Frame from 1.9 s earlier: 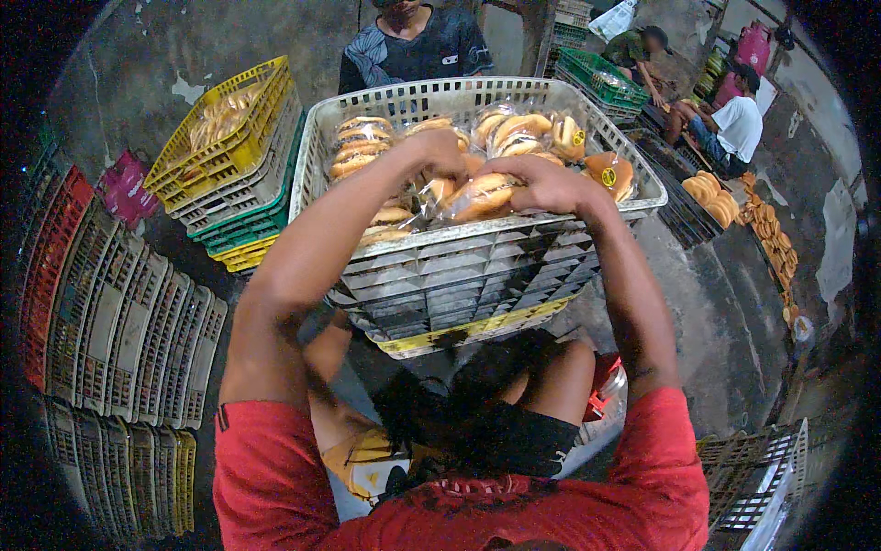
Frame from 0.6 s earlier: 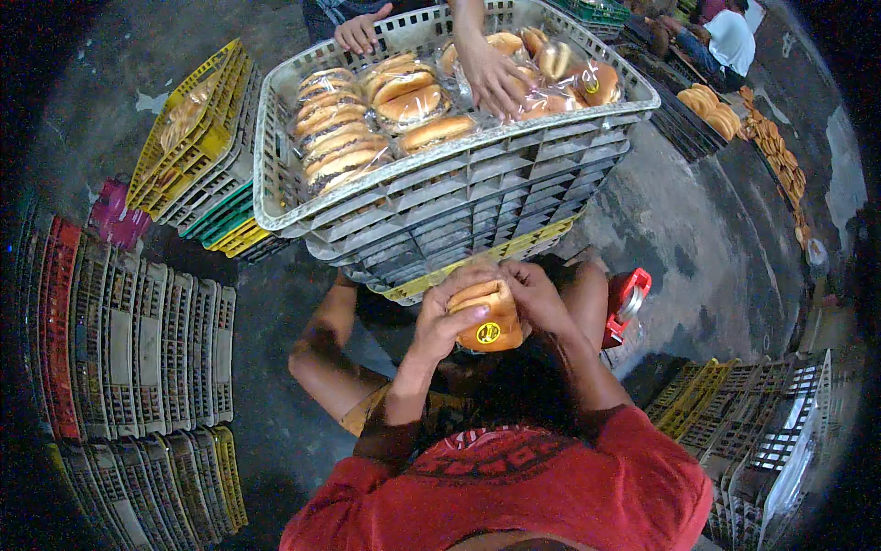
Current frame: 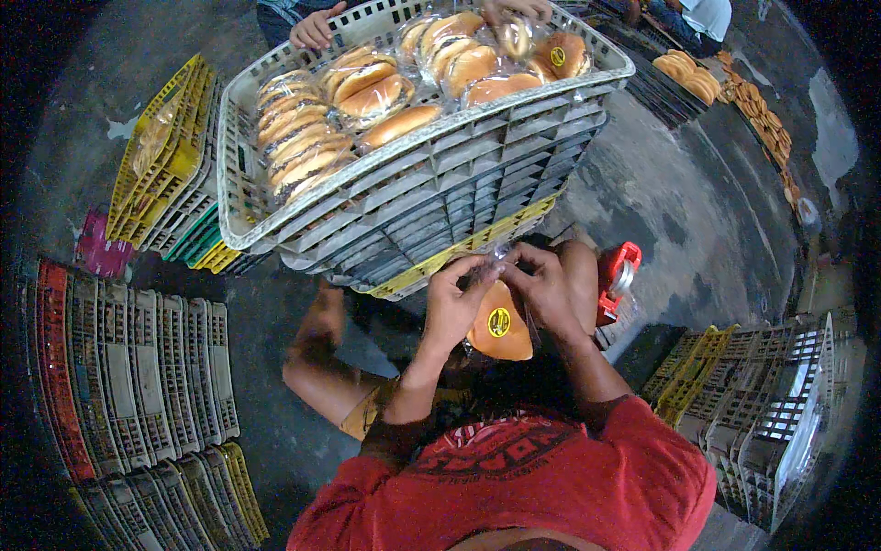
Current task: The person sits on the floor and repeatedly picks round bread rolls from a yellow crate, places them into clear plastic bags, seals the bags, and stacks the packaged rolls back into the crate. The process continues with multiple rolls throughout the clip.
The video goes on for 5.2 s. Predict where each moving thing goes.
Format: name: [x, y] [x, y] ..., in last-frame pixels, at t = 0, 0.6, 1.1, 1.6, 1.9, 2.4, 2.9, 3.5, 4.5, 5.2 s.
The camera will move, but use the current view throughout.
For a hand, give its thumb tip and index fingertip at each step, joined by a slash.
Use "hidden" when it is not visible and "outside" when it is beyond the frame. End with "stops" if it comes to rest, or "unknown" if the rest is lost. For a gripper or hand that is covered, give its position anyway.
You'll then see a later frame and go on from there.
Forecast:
bagged bread roll with yellow sticker: [498, 322] [500, 293] [533, 311] [534, 310] [517, 312] [483, 126] [403, 99] [376, 113] [382, 108] [382, 108]
bagged bread roll with yellow sticker: [373, 95] [373, 95] [373, 95] [373, 95] [373, 95] [373, 95] [390, 65] [310, 21] [475, 291] [467, 316]
left hand: [487, 266]/[489, 260] [497, 263]/[495, 263] [523, 282]/[522, 260] [527, 291]/[529, 268] [512, 286]/[505, 263] [416, 235]/[403, 164] [392, 91]/[385, 87] [334, 20]/[316, 19] [453, 289]/[449, 250] [443, 277]/[446, 273]
right hand: [499, 269]/[505, 270] [514, 260]/[515, 259] [614, 296]/[609, 305] [565, 306]/[567, 300] [521, 323]/[528, 293] [468, 190]/[493, 97] [425, 105]/[387, 88] [387, 109]/[364, 96] [502, 246]/[494, 262] [469, 284]/[465, 281]

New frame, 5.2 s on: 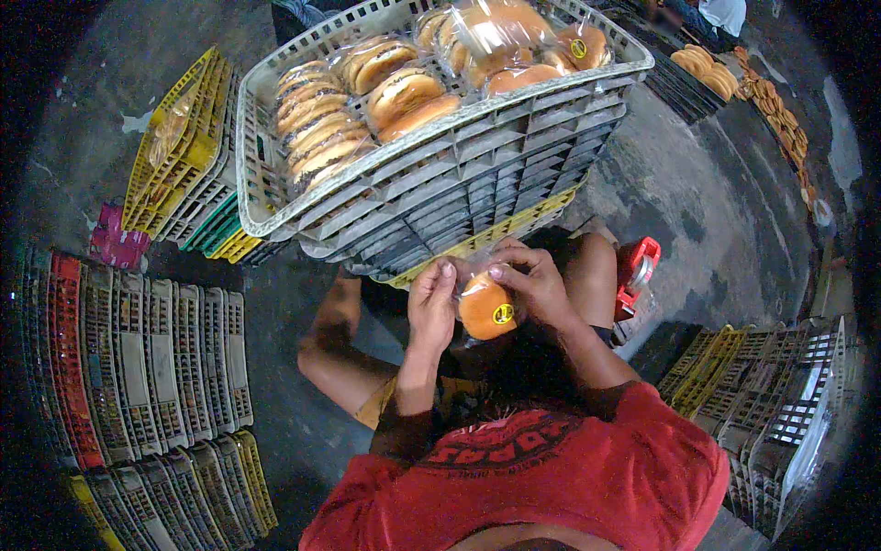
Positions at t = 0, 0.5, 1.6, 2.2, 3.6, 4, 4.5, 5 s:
bagged bread roll with yellow sticker: [487, 306] [502, 309] [548, 296] [549, 297] [363, 72] [393, 77] stops
bagged filled bread roll: [380, 65] [380, 65] [380, 65] [380, 65] hidden [376, 45] [450, 146] [486, 288]
left hand: [464, 266]/[467, 262] [490, 267]/[488, 262] [532, 271]/[531, 258] [536, 277]/[535, 263] outside [355, 13]/[347, 17] [485, 149]/[431, 89] [487, 271]/[482, 245]
right hand: [491, 274]/[486, 271] [502, 260]/[504, 255] [599, 260]/[597, 265] [613, 323]/[618, 327] [390, 79]/[371, 63] [393, 60]/[388, 54] [477, 74]/[477, 88] [496, 224]/[493, 241]

